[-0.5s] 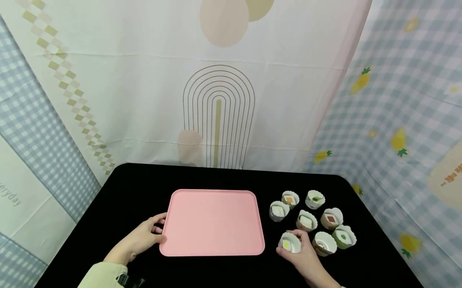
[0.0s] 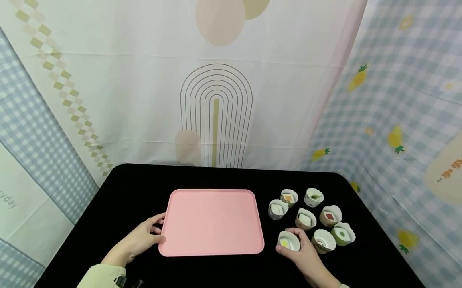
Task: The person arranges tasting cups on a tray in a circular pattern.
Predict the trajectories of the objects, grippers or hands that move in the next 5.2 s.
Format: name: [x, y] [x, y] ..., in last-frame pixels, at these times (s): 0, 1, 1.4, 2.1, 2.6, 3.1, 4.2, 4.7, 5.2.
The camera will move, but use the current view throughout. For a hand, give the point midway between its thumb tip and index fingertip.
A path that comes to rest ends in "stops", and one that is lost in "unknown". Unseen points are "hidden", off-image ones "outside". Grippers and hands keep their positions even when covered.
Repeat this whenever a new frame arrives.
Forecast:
gray paper cup with yellow-topped sample: [289, 242] [287, 240] [268, 220] [245, 208] [240, 210] [239, 211] [230, 203] [225, 199] [225, 200]
right hand: [283, 237] [282, 238] [265, 218] [243, 207] [239, 211] [239, 211] [230, 203] [227, 200] [247, 203]

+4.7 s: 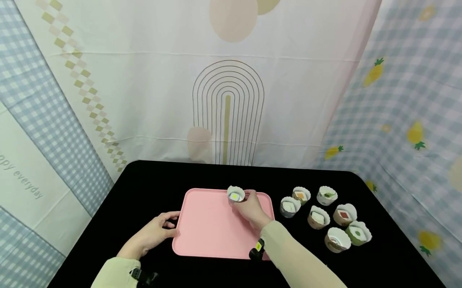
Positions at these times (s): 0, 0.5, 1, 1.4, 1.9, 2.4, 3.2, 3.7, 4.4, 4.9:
tan paper cup with white interior: [337, 240] [337, 240] [337, 240] [337, 240] [337, 240] [333, 242] [332, 239] [305, 221] [265, 207] [253, 207]
right hand: [238, 196] [259, 200] [329, 212] [344, 225] [341, 230] [330, 243] [329, 239] [301, 220] [262, 206] [251, 209]

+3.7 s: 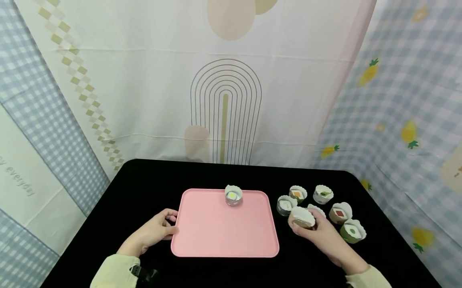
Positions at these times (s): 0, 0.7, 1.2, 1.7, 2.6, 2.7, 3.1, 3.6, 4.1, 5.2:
tan paper cup with white interior: [302, 218] [262, 205] [251, 205] [246, 206] stops
right hand: [297, 218] [259, 204] [248, 207] [245, 205] [243, 203] [243, 203] [243, 206] [252, 204] [301, 202] [314, 216]

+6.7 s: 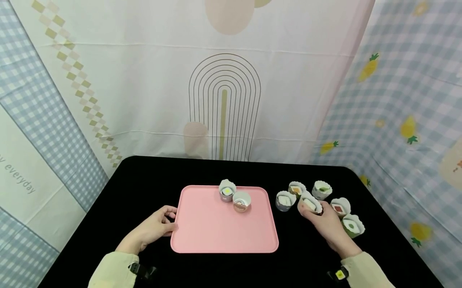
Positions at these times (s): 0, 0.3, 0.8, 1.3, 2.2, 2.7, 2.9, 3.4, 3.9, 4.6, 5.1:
tan paper cup with white sample: [310, 205] [300, 203] [281, 203] [262, 210] [251, 216] stops
right hand: [308, 205] [298, 202] [279, 203] [259, 211] [249, 218] [250, 217] [249, 218] [248, 218] [263, 204] [296, 194] [291, 200]

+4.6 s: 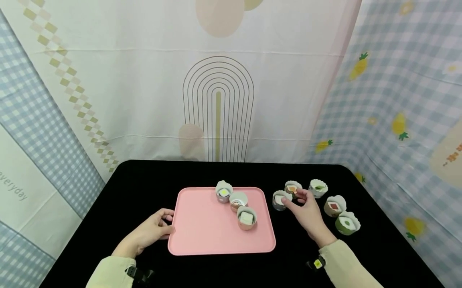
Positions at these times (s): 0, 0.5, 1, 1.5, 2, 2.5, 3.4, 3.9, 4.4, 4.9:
gray paper cup with white sample: [282, 200] [282, 200] [280, 200] [280, 203] [283, 203] [280, 204] [260, 233] [254, 236] [252, 236] [239, 237]
right hand: [292, 193] [287, 199] [282, 202] [280, 204] [280, 203] [278, 203] [259, 234] [253, 237] [259, 237] [247, 237]

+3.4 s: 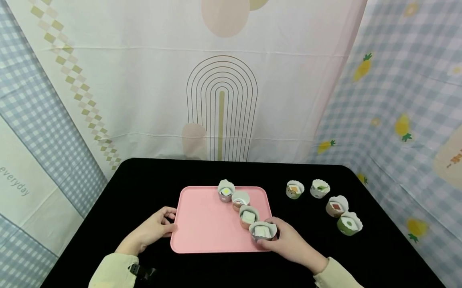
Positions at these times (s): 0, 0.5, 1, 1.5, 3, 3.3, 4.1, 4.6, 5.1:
gray paper cup with white sample: [263, 232] [256, 235] [254, 235] [241, 235] stops
right hand: [261, 233] [255, 236] [261, 236] [249, 236] [311, 203] [331, 201] unknown

